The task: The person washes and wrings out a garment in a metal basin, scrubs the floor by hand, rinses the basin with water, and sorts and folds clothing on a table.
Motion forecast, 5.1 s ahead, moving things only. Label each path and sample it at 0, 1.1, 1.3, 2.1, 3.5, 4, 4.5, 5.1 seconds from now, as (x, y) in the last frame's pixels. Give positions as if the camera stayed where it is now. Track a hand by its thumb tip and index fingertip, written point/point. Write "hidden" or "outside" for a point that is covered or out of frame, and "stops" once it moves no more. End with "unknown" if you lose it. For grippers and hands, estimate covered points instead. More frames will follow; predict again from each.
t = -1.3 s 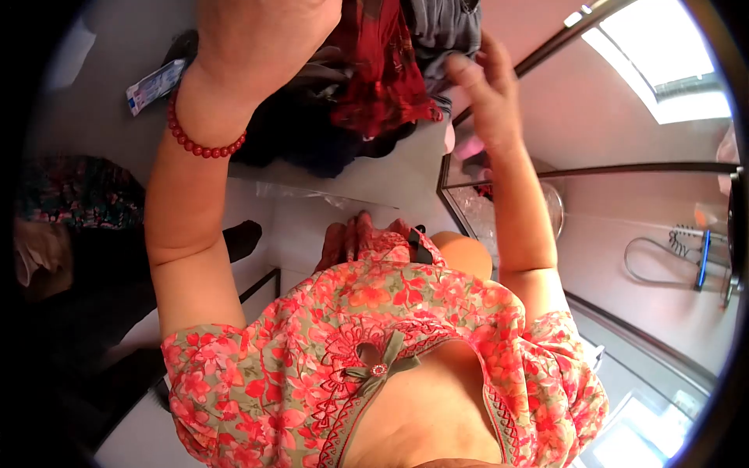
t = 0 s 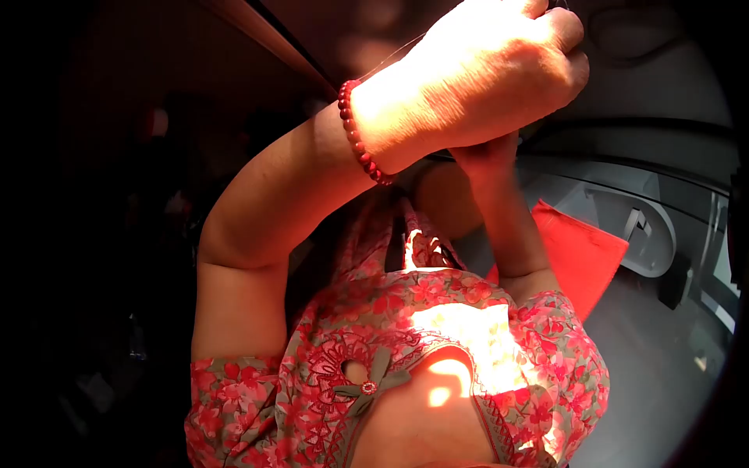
dark grey garment: hidden hidden hidden hidden (538, 135) (410, 151) hidden hidden
left hand: (530, 78)/(535, 63) (500, 64)/(509, 51) (490, 78)/(496, 61) (234, 241)/(233, 228) (487, 228)/(468, 110) (399, 161)/(392, 125) (367, 196)/(369, 167) (258, 241)/(232, 220)
right hand: (525, 85)/(474, 60) (494, 64)/(472, 57) (486, 68)/(472, 67) (284, 235)/(277, 226) (492, 213)/(507, 93) (417, 178)/(433, 149) (400, 138)/(413, 120) (290, 231)/(265, 192)

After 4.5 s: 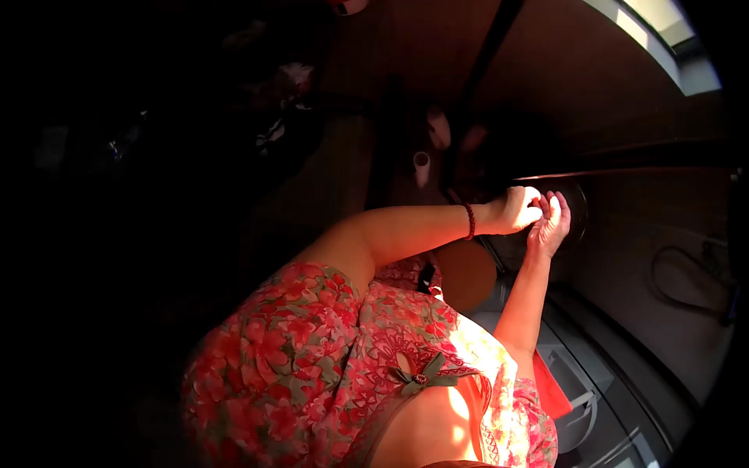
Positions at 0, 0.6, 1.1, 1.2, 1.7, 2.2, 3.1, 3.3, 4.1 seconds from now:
navy and black clothes bundle: (263, 143) (263, 143) (432, 159) (433, 158) (522, 240) (523, 216) hidden hidden hidden
maroon garment: (552, 134) (552, 134) (552, 134) (552, 134) (552, 134) hidden hidden hidden (535, 122)
left hand: (532, 210)/(534, 197) (450, 190)/(461, 163) (484, 161)/(485, 148) (505, 161)/(505, 146) (592, 216)/(596, 203) (536, 200)/(554, 178) (480, 225)/(481, 220) (470, 205)/(474, 198) (495, 118)/(501, 99)
right hand: (548, 193)/(553, 188) (456, 200)/(473, 165) (500, 189)/(510, 171) (515, 195)/(528, 179) (566, 224)/(565, 209) (552, 213)/(545, 199) (491, 218)/(490, 211) (481, 210)/(480, 202) (533, 130)/(539, 117)

